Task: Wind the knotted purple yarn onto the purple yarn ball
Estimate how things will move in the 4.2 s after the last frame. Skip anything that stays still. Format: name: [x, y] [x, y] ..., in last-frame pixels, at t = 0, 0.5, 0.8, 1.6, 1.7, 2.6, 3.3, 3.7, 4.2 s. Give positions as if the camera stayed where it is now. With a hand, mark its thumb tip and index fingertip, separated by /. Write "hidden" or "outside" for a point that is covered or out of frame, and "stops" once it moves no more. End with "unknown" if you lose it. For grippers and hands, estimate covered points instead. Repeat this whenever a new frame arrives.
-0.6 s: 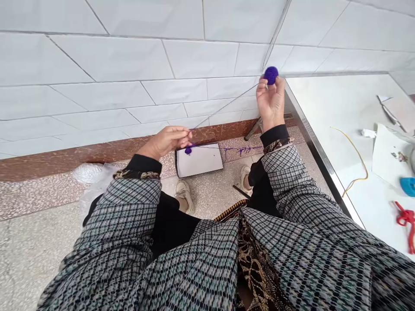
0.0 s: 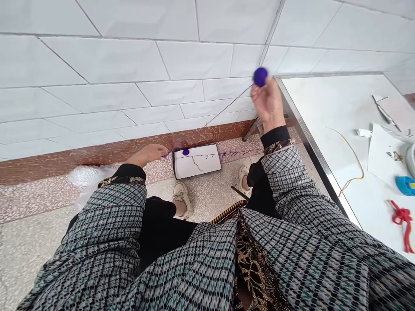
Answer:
purple yarn ball: [261, 77] [205, 123] [218, 110] [243, 77] [242, 84] [209, 110] [234, 93] [252, 84] [264, 80]
knotted purple yarn strand: [174, 151] [222, 141] [205, 147] [197, 147] [195, 149] [202, 156] [189, 130] [179, 130] [185, 150]
left hand: [173, 152]/[167, 152] [208, 114]/[214, 119] [208, 134]/[206, 138] [200, 138]/[199, 140] [197, 143]/[196, 144] [207, 147]/[205, 150] [187, 136]/[185, 137] [173, 137]/[167, 138] [187, 154]/[183, 153]
right hand: [257, 77]/[258, 75] [202, 120]/[202, 119] [212, 108]/[218, 103] [245, 70]/[243, 81] [241, 75]/[244, 85] [205, 110]/[206, 107] [235, 90]/[231, 97] [256, 81]/[247, 90] [271, 82]/[257, 81]

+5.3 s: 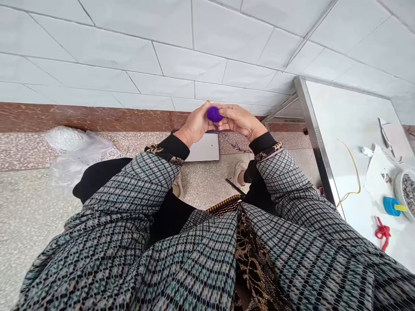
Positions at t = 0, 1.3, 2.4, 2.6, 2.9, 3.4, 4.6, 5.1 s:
purple yarn ball: [214, 114] [228, 136] [255, 91] [241, 116] [242, 132] [222, 116] [255, 77] [277, 82]
knotted purple yarn strand: [224, 135] [184, 120] [201, 152] [190, 139] [181, 131] [209, 153] [205, 134] [182, 141]
left hand: [212, 97]/[222, 107] [172, 110]/[169, 114] [198, 152]/[191, 155] [182, 127]/[177, 131] [171, 110]/[169, 115] [209, 149]/[206, 154] [205, 124]/[204, 127] [185, 126]/[185, 128]

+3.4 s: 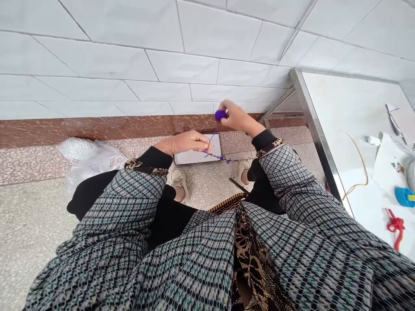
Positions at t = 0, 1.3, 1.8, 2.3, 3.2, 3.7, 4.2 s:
purple yarn ball: [220, 116] [250, 74] [273, 76] [249, 84] [225, 95] [252, 86] [230, 138]
knotted purple yarn strand: [209, 153] [204, 134] [184, 143] [195, 150] [208, 143] [204, 149] [197, 139]
left hand: [209, 150]/[207, 155] [204, 125]/[203, 128] [185, 129]/[185, 130] [195, 148]/[192, 145] [212, 122]/[210, 127] [206, 140]/[204, 142] [185, 126]/[182, 131]
right hand: [222, 121]/[219, 113] [247, 66]/[242, 77] [281, 66]/[277, 80] [249, 81]/[248, 81] [223, 88]/[225, 97] [249, 82]/[249, 87] [232, 142]/[226, 139]

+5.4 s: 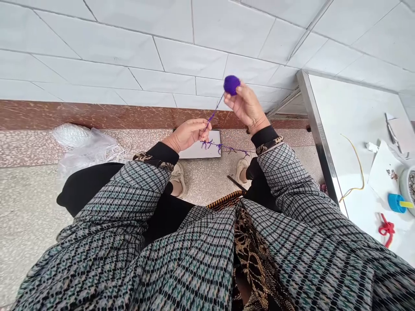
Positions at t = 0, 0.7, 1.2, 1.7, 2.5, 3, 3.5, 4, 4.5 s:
purple yarn ball: [231, 85] [234, 129] [218, 100] [227, 110] [293, 67] [232, 91] [238, 85] [240, 93] [231, 119]
knotted purple yarn strand: [206, 140] [196, 136] [207, 148] [207, 134] [214, 126] [217, 122] [215, 129] [225, 134] [219, 129]
left hand: [210, 127]/[209, 130] [191, 117]/[188, 121] [215, 141]/[213, 144] [205, 116]/[210, 124] unknown
right hand: [234, 85]/[228, 83] [238, 133]/[232, 128] [211, 99]/[218, 97] [230, 112]/[216, 104] [296, 70]/[293, 70] [231, 86]/[229, 95] [240, 75]/[238, 89] [238, 92]/[241, 90] [235, 123]/[228, 116]

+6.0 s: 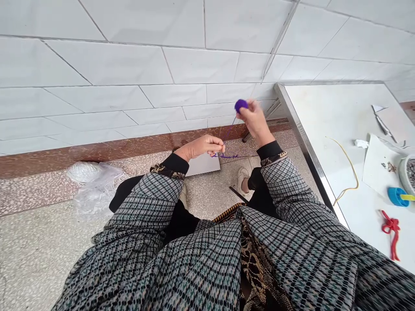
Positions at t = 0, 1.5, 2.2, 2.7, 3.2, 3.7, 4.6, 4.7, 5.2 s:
purple yarn ball: [241, 106] [231, 121] [227, 151] [261, 102] [281, 92] [268, 97] [250, 96] [242, 104] [236, 133]
knotted purple yarn strand: [221, 155] [222, 154] [213, 147] [208, 128] [207, 149] [206, 169] [209, 161] [210, 165] [198, 152]
left hand: [223, 150]/[222, 153] [220, 151]/[217, 155] [215, 143]/[214, 146] [207, 134]/[205, 132] unknown
right hand: [236, 107]/[242, 104] [230, 121]/[230, 120] [230, 153]/[222, 148] [259, 97]/[248, 95] [276, 85]/[267, 84] [265, 98]/[265, 94] [244, 98]/[247, 100] [239, 106]/[243, 103] [239, 138]/[228, 129]

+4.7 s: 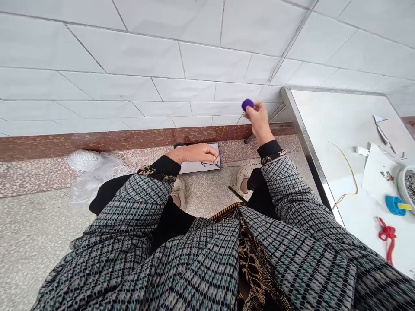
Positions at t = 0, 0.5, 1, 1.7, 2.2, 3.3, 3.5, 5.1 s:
purple yarn ball: [248, 105] [241, 133] [222, 136] [248, 97] [264, 94] [224, 119] [221, 142] [262, 103]
knotted purple yarn strand: [213, 162] [201, 148] [212, 152] [208, 145] [188, 127] [209, 159] [200, 150] [183, 122]
left hand: [214, 161]/[209, 164] [200, 137]/[198, 139] [212, 146]/[212, 149] [210, 125]/[212, 132] [186, 132]/[183, 135] [214, 156]/[212, 159] [206, 144]/[205, 147] [171, 126]/[169, 129]
right hand: [245, 106]/[249, 105] [244, 137]/[233, 128] [223, 139]/[220, 133] [247, 95]/[245, 97] [263, 92]/[261, 96] [223, 122]/[227, 116] [224, 145]/[220, 138] [264, 100]/[249, 97]

